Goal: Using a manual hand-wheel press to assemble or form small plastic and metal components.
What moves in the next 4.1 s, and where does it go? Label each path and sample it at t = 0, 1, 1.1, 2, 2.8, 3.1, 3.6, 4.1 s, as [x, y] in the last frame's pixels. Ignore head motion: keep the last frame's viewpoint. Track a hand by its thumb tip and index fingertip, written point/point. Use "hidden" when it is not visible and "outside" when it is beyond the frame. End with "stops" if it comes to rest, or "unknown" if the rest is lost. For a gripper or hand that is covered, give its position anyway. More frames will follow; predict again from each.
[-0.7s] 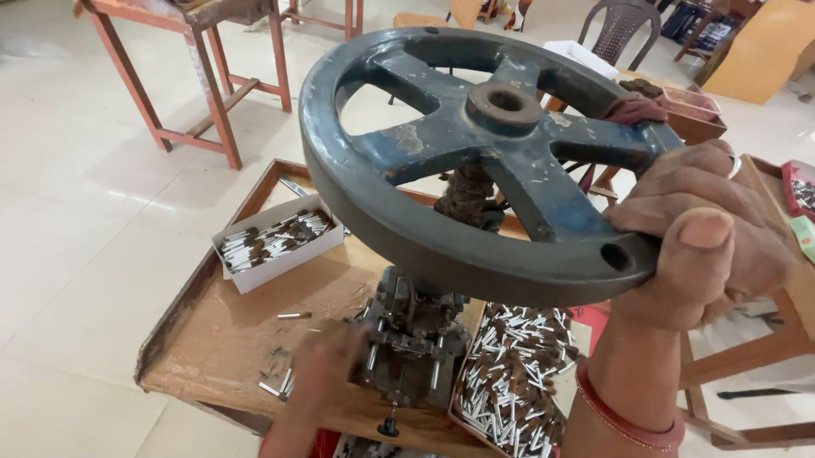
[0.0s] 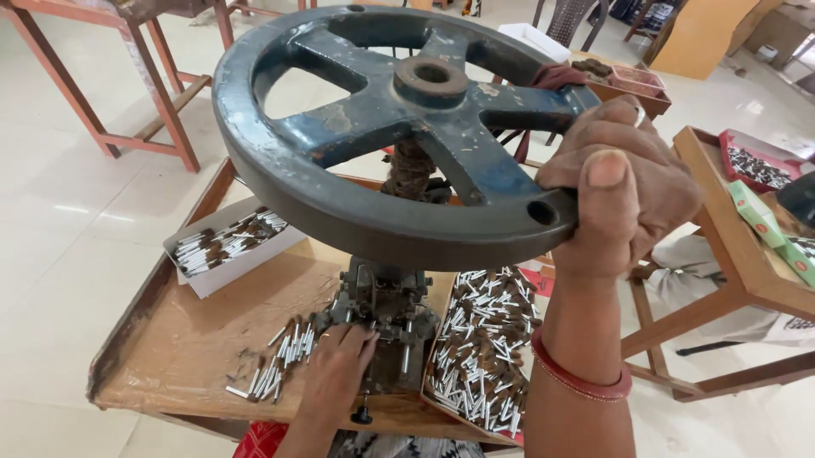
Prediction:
left hand: [374, 341]/[365, 336] [389, 353]/[377, 334] [390, 351]/[390, 336] [334, 352]/[334, 340] [388, 365]/[371, 330] [384, 363]/[370, 327] [393, 372]/[375, 334] [382, 363]/[368, 329]
right hand: [603, 167]/[548, 180] [531, 211]/[497, 219] [594, 173]/[541, 186] [616, 161]/[557, 174] [598, 163]/[546, 182] [605, 159]/[547, 176] [590, 164]/[539, 183] [583, 162]/[539, 184]

